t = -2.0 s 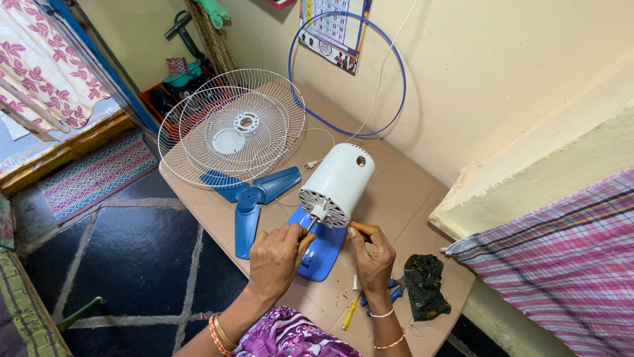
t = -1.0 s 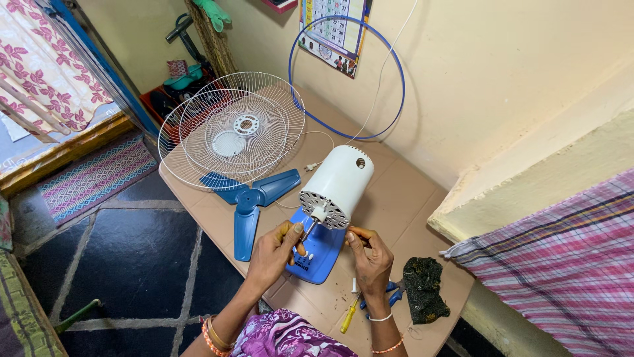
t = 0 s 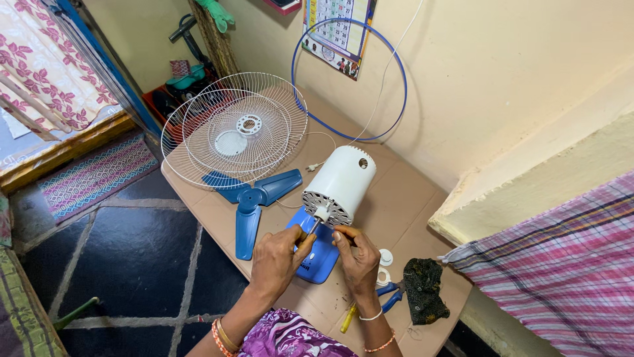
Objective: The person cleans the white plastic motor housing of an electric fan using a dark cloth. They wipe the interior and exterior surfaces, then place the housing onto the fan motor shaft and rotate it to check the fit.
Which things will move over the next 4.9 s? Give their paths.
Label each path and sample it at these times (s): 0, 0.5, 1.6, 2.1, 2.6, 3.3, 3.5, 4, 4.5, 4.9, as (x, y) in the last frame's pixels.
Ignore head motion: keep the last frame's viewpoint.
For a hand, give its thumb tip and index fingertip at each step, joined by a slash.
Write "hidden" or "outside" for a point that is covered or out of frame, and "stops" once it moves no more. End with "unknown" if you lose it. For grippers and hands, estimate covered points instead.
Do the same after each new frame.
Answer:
dark cloth: (424, 291) (424, 291) (424, 291) (424, 291) (424, 291) (432, 264) (419, 264) (396, 243) (382, 268) (345, 205)
left hand: (314, 239)/(300, 244) (315, 240)/(301, 244) (315, 240)/(302, 240) (315, 240)/(304, 242) (315, 236)/(307, 227) (316, 225)/(307, 228) (311, 221)/(306, 216) (334, 278)/(335, 270) (367, 281)/(373, 263) (364, 173)/(355, 146)
right hand: (337, 234)/(338, 228) (325, 234)/(327, 224) (325, 232)/(328, 223) (324, 230)/(326, 222) (329, 264)/(331, 258) (436, 271)/(445, 271) (431, 250)/(431, 244) (401, 248)/(404, 236) (376, 260)/(378, 244) (339, 222)/(342, 209)

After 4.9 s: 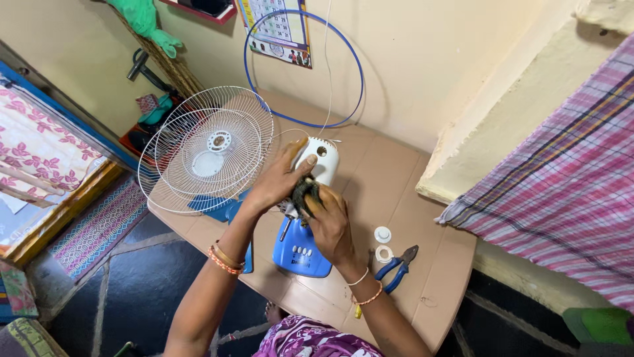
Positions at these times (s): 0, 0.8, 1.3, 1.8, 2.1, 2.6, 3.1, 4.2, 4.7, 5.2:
dark cloth: (303, 195) (346, 159) (330, 135) (334, 204) (321, 220) (327, 199) (316, 222) hidden (286, 261) (345, 233)
small white plastic peg: (357, 260) (357, 260) (357, 260) (357, 260) (357, 260) (357, 260) (357, 260) (357, 260) (357, 260) (362, 232)
left hand: (318, 159)/(306, 134) (326, 182)/(296, 136) (322, 187)/(301, 140) (321, 182)/(295, 138) (319, 177)/(294, 134) (320, 181)/(298, 137) (323, 181)/(298, 136) (321, 178)/(298, 134) stops
right hand: (310, 213)/(310, 199) (345, 163)/(341, 158) (333, 154)/(331, 144) (325, 212)/(326, 204) (318, 218)/(320, 201) (315, 187)/(306, 183) (319, 250)/(312, 233) (322, 197)/(321, 192) (306, 296)/(299, 288) (360, 254)/(358, 245)

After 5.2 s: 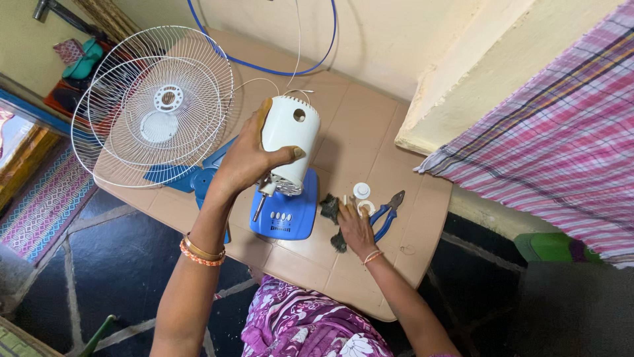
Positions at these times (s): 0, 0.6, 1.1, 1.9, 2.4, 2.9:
dark cloth: (333, 218) (319, 279) (403, 234) (359, 298) stops
small white plastic peg: (345, 200) (358, 188) (358, 188) (358, 188) (350, 170) (337, 138)
right hand: (343, 222)/(341, 213) (332, 295)/(323, 288) (388, 246)/(387, 236) (371, 213)/(371, 204) (354, 200)/(354, 196) (346, 149)/(343, 129)

